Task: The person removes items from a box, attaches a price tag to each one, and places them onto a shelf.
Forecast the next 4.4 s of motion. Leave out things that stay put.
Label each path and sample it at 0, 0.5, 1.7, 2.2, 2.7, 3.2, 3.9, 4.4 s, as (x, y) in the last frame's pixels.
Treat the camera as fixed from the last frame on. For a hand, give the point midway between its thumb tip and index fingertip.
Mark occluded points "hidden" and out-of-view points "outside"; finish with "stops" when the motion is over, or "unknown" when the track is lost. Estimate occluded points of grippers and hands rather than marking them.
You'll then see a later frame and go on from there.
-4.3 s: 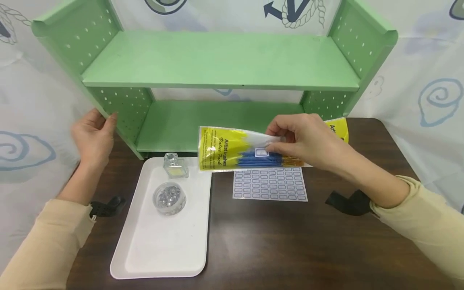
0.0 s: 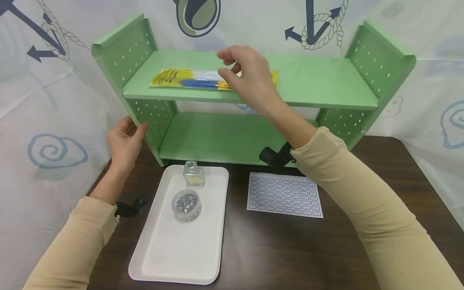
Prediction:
round clear container of silver beads: (186, 205) (186, 205) (186, 205) (186, 204) (186, 204) (186, 204) (187, 203) (199, 198)
left hand: (139, 118) (132, 133) (156, 175) stops
right hand: (213, 66) (219, 111) (188, 194) (182, 200) (182, 200) (181, 200) (183, 199) (197, 195)

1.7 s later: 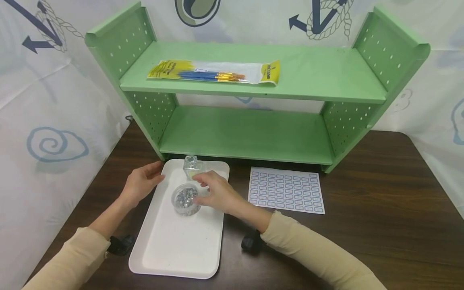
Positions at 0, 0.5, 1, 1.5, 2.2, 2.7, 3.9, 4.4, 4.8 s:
round clear container of silver beads: (186, 199) (186, 199) (186, 199) (186, 199) (188, 198) (199, 194) (281, 221) (286, 223) (286, 224)
right hand: (188, 189) (182, 195) (182, 196) (182, 196) (183, 195) (196, 190) (279, 219) (282, 220) (284, 221)

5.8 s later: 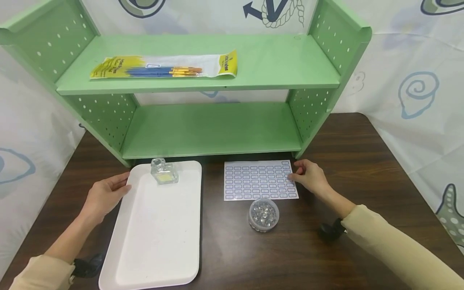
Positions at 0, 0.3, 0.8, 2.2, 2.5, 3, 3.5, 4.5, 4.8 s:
left hand: (125, 180) (125, 180) (125, 180) (125, 180) (123, 178) (129, 168) (209, 166) (223, 171) (221, 170)

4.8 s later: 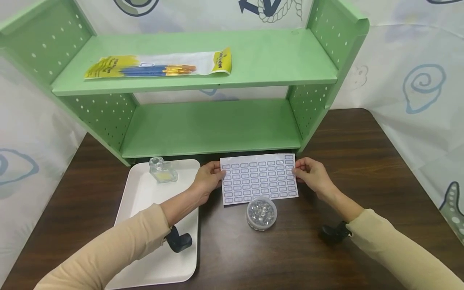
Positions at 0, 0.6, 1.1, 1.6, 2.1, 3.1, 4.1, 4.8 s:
sheet of blue-bordered price labels: (259, 178) (256, 175) (256, 175) (254, 175) (248, 176) (243, 179) stops
left hand: (220, 169) (217, 166) (217, 165) (219, 145) (258, 148) (263, 154) stops
right hand: (288, 169) (285, 168) (285, 167) (282, 167) (277, 165) (273, 168) stops

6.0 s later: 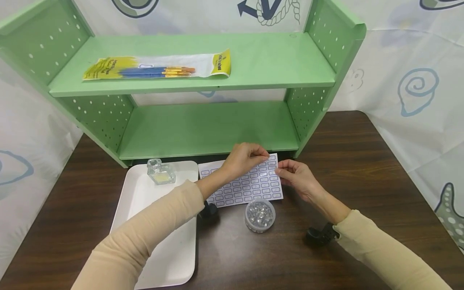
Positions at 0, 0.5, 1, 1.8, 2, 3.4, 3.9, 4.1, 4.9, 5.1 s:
sheet of blue-bordered price labels: (241, 180) (241, 181) (240, 182) (241, 180) (242, 180) (252, 177) stops
small price sticker: (272, 157) (271, 158) (271, 159) (271, 159) (270, 160) (255, 175) (260, 190) (261, 200) (259, 229) (259, 229)
left hand: (262, 158) (262, 159) (261, 160) (260, 160) (260, 160) (245, 177) (249, 191) (249, 201) (248, 230) (248, 231)
right hand: (270, 169) (269, 170) (269, 171) (269, 170) (270, 170) (270, 169) (261, 189) (262, 200) (261, 230) (261, 231)

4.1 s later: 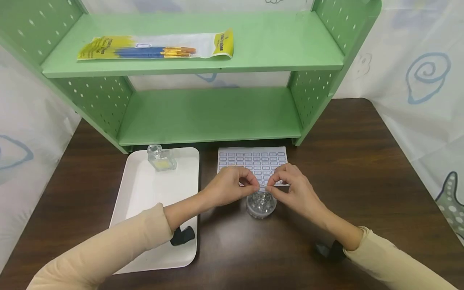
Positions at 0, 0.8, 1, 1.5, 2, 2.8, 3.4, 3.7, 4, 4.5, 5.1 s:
small price sticker: (263, 188) (261, 218) (261, 218) (260, 218) (261, 217) (261, 216) stops
left hand: (251, 189) (250, 218) (249, 219) (248, 218) (249, 218) (248, 218) (249, 217) (249, 216) (248, 214) (249, 213) (245, 208)
right hand: (263, 189) (262, 218) (262, 219) (262, 219) (264, 218) (261, 210) (258, 198) stops

